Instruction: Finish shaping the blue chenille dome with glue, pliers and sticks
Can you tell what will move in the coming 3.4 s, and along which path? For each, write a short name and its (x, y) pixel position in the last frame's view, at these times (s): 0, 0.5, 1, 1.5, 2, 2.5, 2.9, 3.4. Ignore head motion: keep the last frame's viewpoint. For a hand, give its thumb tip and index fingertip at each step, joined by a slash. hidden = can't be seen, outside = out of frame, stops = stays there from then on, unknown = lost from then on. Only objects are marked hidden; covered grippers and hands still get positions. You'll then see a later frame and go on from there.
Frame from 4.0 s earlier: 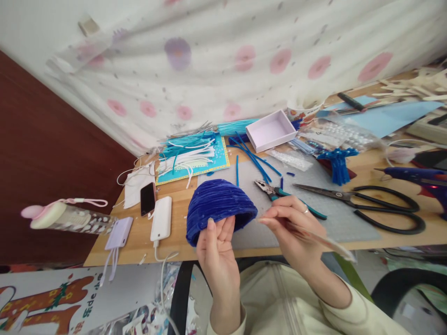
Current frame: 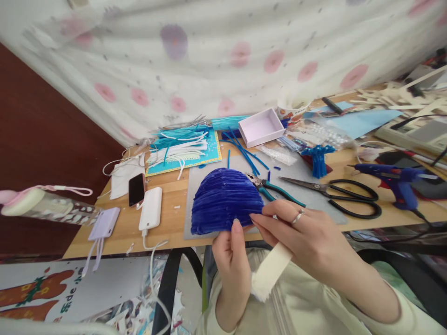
wooden craft stick with red print: (272, 267) (295, 248) (279, 242) (276, 258) (291, 257) (322, 220) (292, 221) (340, 199)
right hand: (263, 221)/(252, 222) (270, 214)/(260, 212) (256, 220)/(249, 217) (258, 220)/(250, 219) (259, 216)/(254, 216) (271, 200)/(280, 217) (246, 213)/(249, 217) (284, 190)/(282, 206)

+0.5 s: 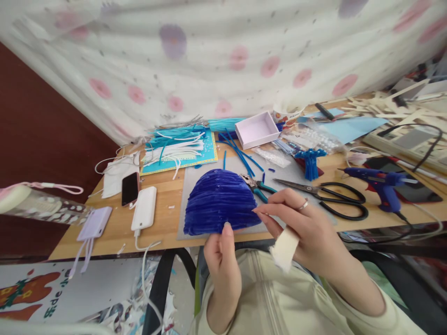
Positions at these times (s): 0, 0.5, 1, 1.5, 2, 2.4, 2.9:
wooden craft stick with red print: (286, 247) (272, 241) (269, 257) (283, 255) (313, 220) (285, 221) (330, 199)
right hand: (263, 214)/(254, 212) (250, 220)/(243, 217) (252, 219)/(244, 219) (253, 216)/(248, 216) (265, 200)/(273, 217) (240, 213)/(243, 216) (277, 190)/(275, 206)

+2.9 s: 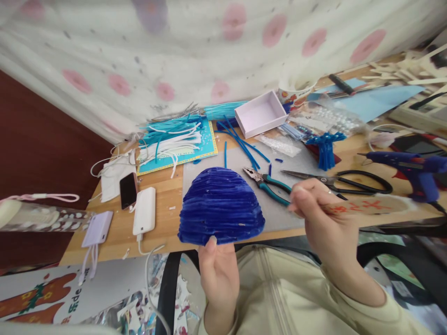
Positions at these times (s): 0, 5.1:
blue chenille dome: (221, 207) (235, 182)
wooden craft stick with red print: (363, 206) (300, 187)
left hand: (207, 234)/(203, 213) (247, 205)/(253, 191)
right hand: (291, 193)/(287, 211) (280, 195)/(266, 158)

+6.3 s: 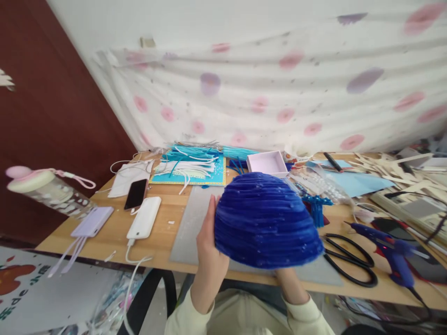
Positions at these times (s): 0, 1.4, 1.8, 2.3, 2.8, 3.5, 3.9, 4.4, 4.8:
blue chenille dome: (265, 221) (248, 212) (249, 216) (249, 216) (254, 219) (254, 219) (214, 213) (219, 211) (228, 206)
wooden craft stick with red print: hidden (273, 253) (281, 249) (276, 247) (285, 246) (290, 236) (309, 208) (312, 221) (312, 221)
left hand: (226, 222)/(212, 197) (217, 240)/(224, 204) (217, 240)/(228, 208) (217, 242)/(228, 209) (221, 244)/(239, 213) (232, 243)/(234, 213) (192, 224)/(188, 202) (194, 231)/(215, 209) (218, 232)/(230, 207)
right hand: (271, 216)/(271, 208) (277, 224)/(264, 234) (269, 225)/(275, 242) (272, 225)/(271, 241) (282, 233)/(285, 248) (266, 234)/(268, 256) (302, 221)/(289, 223) (268, 210)/(268, 213) (273, 204)/(271, 207)

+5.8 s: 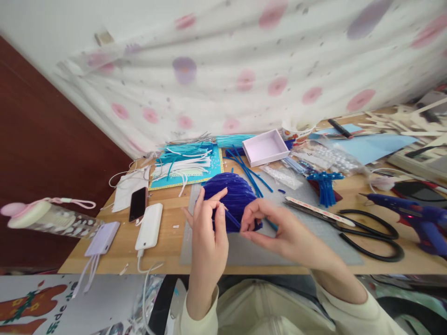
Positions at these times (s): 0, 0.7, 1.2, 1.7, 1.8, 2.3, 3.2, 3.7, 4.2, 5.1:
blue chenille dome: (230, 199) (223, 193) (219, 190) (224, 192) (221, 194) (221, 195) (221, 196) (219, 198) (216, 199) (215, 198)
short dark blue chenille piece: (233, 220) (210, 202) (211, 205) (212, 206) (213, 204) (216, 203) hidden hidden hidden (166, 212)
left hand: (220, 207)/(228, 210) (198, 193)/(210, 191) (199, 194)/(208, 186) (200, 197)/(210, 198) (202, 198)/(210, 197) (208, 206)/(213, 200) (211, 213)/(216, 211) (210, 210)/(205, 205) (204, 212)/(207, 207) (166, 220)/(166, 226)
right hand: (242, 232)/(245, 227) (310, 174)/(325, 157) (234, 206)/(236, 211) (274, 185)/(272, 171) (247, 208)/(244, 191) (231, 220)/(231, 204) (234, 222)/(230, 210) (234, 223)/(231, 212) (235, 224)/(230, 212) (235, 222)/(234, 199)

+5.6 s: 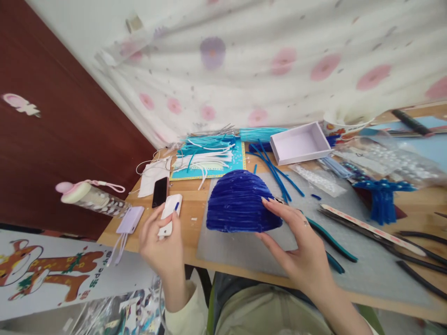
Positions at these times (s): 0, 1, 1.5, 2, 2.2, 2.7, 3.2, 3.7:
blue chenille dome: (242, 202) (243, 201) (237, 206) (234, 200) (234, 190) (235, 183) stops
short dark blue chenille piece: (177, 207) (151, 222) (137, 229) (167, 236) (178, 239) (213, 237) (220, 236) (246, 225)
teal-handled pliers: (321, 235) (321, 235) (321, 235) (321, 235) (321, 235) (321, 235) (304, 221) (322, 256)
left hand: (178, 209)/(179, 218) (208, 198)/(210, 205) (152, 209)/(151, 219) (156, 216)/(166, 224) (177, 219)/(183, 230) (221, 232)/(217, 217) (228, 236)/(227, 235) (248, 230)/(246, 231)
right hand: (260, 228)/(263, 203) (261, 228)/(263, 204) (261, 228)/(264, 203) (258, 200)/(251, 184) (259, 179)/(251, 165) (339, 220)/(329, 221) (304, 227)/(310, 231) (322, 270)/(309, 250)

